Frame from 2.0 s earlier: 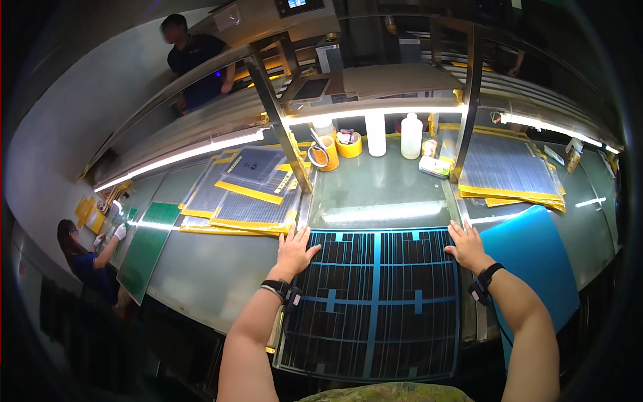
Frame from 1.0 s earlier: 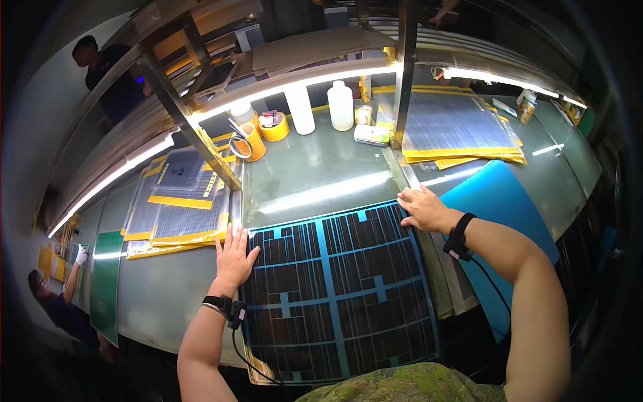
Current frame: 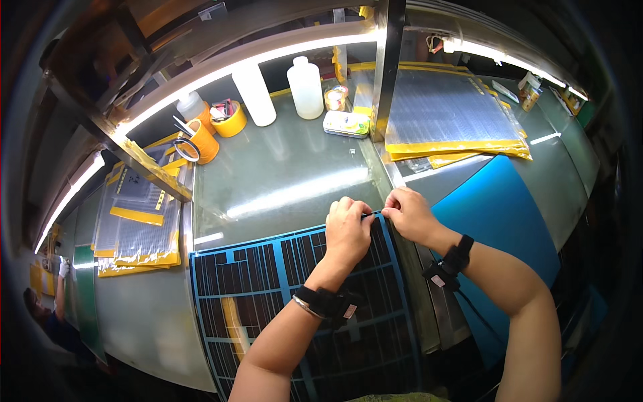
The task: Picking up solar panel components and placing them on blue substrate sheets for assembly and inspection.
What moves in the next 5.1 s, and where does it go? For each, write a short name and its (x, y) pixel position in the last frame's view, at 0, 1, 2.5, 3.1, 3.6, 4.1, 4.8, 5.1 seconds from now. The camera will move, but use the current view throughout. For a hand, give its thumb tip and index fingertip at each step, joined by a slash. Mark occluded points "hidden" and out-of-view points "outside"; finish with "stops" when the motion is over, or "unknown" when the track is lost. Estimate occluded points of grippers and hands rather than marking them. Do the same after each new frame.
black patterned film sheet: (296, 317) (294, 317) (295, 329) (281, 343) (254, 331) (262, 331) (273, 318) (272, 316)
blue substrate sheet: (296, 317) (294, 317) (295, 329) (281, 343) (254, 331) (262, 331) (273, 318) (272, 316)
left hand: (370, 217)/(367, 211) (374, 209)/(362, 209) (193, 272)/(180, 275) (155, 306)/(159, 304) (122, 293)/(127, 294) (145, 289)/(150, 291) (180, 278)/(168, 262) (178, 273)/(174, 256)
right hand: (384, 211)/(391, 209) (385, 222)/(385, 212) (416, 354)/(415, 357) (422, 349)/(427, 348) (424, 332)/(429, 334) (416, 338)/(424, 341) (421, 342)/(428, 343) (420, 343)/(427, 345)

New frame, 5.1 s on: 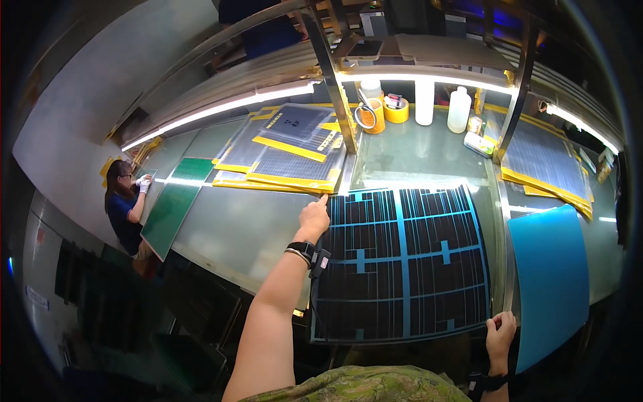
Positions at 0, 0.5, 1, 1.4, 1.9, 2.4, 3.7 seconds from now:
blue substrate sheet: (553, 279) (553, 279) (553, 279) (553, 279) (553, 279) (553, 279) (421, 259)
left hand: (325, 208)/(326, 195) (340, 211)/(328, 194) (339, 214)/(326, 196) (338, 210)/(324, 193) (318, 293)/(299, 268) (316, 338)/(320, 344) (376, 294)/(364, 263)
right hand: (490, 323)/(496, 325) (484, 273)/(481, 246) (471, 197)/(465, 182) (484, 248)/(479, 229) (491, 340)/(491, 324) (486, 322)/(485, 329) (558, 239)/(564, 232)

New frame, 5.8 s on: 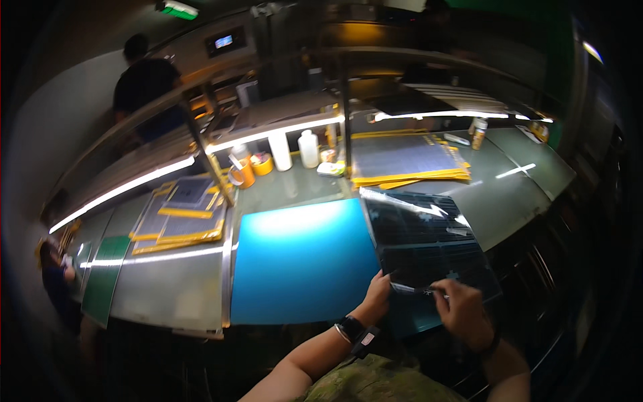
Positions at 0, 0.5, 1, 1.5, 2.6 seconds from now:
black patterned film sheet: (427, 246) (343, 226) (282, 210) (320, 248) (340, 234)
blue substrate sheet: (427, 271) (240, 294) outside outside outside
left hand: (399, 271)/(402, 268) (223, 331)/(221, 321) outside outside outside

